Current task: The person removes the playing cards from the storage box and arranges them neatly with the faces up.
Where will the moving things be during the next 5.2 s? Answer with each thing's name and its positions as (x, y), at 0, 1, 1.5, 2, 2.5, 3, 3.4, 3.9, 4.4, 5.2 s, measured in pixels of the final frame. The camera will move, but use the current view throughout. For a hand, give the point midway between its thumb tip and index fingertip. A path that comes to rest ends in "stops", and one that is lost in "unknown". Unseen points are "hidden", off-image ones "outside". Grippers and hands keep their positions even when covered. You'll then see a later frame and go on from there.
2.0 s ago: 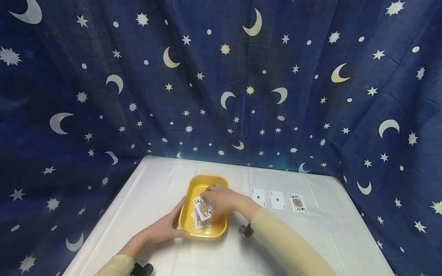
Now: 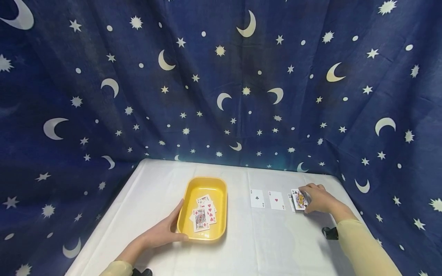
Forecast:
black queen playing card: (300, 199) (312, 202) (313, 203) stops
right hand: (305, 202) (317, 207) (319, 208) (319, 208) (320, 208) (303, 190) (266, 184) (224, 197) (206, 218) (202, 223)

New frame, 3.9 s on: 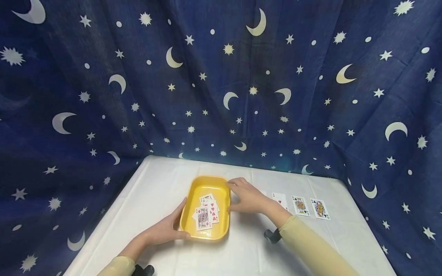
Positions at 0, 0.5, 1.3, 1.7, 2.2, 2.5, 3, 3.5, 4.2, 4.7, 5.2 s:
king of diamonds playing card: (203, 218) (203, 218) (203, 218) (203, 218) (203, 218) (203, 219) (206, 209) (234, 194) (292, 192) (319, 200) (335, 210)
right hand: (227, 197) (209, 217) (205, 222) (204, 223) (204, 222) (204, 222) (207, 213) (236, 197) (295, 194) (323, 203) (343, 214)

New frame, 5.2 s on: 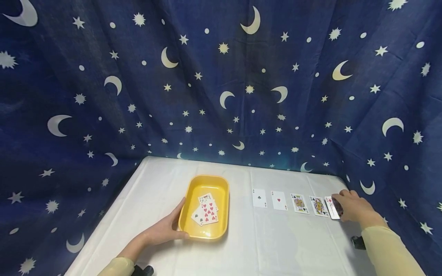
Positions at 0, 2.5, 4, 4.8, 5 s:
right hand: (341, 211) (341, 206) (229, 195) (213, 205) (210, 210)

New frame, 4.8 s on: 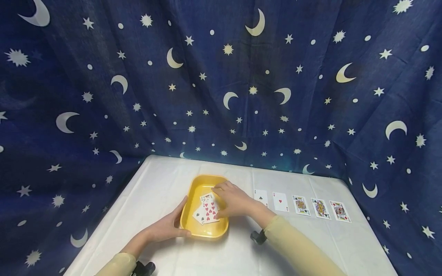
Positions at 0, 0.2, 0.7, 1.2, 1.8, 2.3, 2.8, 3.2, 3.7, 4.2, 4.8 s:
nine of hearts playing card: (211, 212) (211, 212) (209, 212) (209, 212) (209, 212) (209, 212) (210, 200) (229, 184) (256, 192) (260, 213) (262, 223)
right hand: (214, 204) (211, 209) (210, 213) (211, 215) (212, 215) (212, 215) (211, 203) (231, 186) (259, 194) (263, 215) (265, 227)

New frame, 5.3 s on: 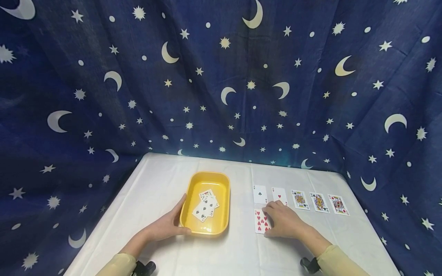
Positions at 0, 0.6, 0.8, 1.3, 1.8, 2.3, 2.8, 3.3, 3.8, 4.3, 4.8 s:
right hand: (265, 224) (265, 223) (265, 223) (256, 207) (222, 200) (210, 212) (207, 213) (209, 214) (208, 214) (208, 213) (208, 209)

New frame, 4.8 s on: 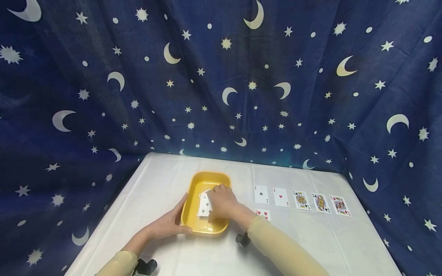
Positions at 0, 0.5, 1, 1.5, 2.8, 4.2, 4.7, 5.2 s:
five of spades playing card: (206, 205) (212, 194) (234, 188) (255, 190) (284, 208) (285, 221) stops
right hand: (209, 209) (213, 197) (236, 189) (259, 191) (289, 211) (290, 223) (290, 226) (291, 227)

